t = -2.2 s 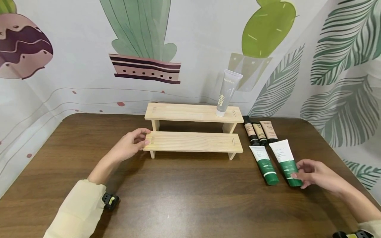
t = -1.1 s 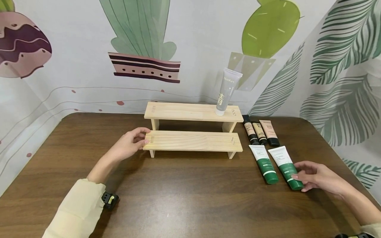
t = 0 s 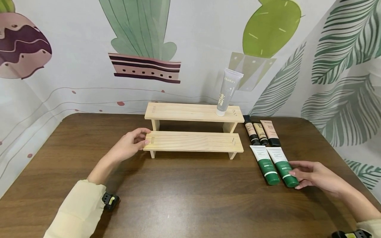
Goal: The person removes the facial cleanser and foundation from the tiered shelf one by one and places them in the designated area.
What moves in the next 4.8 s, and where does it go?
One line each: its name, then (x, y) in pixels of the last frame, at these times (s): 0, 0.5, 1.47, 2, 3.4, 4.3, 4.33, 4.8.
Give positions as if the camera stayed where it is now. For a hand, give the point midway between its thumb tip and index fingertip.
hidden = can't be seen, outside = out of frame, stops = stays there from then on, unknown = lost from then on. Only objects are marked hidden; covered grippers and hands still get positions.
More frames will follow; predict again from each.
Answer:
right hand: (293, 168) (291, 167) (294, 161) (282, 147) (235, 111) (225, 105) stops

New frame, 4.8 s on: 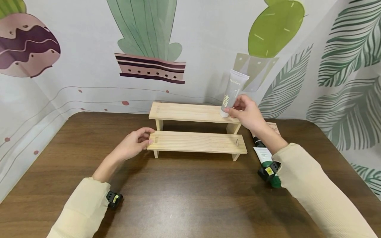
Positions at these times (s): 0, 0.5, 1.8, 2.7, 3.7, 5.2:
translucent tube with white cap: (232, 93) (234, 95) (246, 107) (275, 126) (302, 151) (305, 168)
right hand: (229, 106) (230, 107) (245, 120) (277, 138) (308, 163) (311, 177)

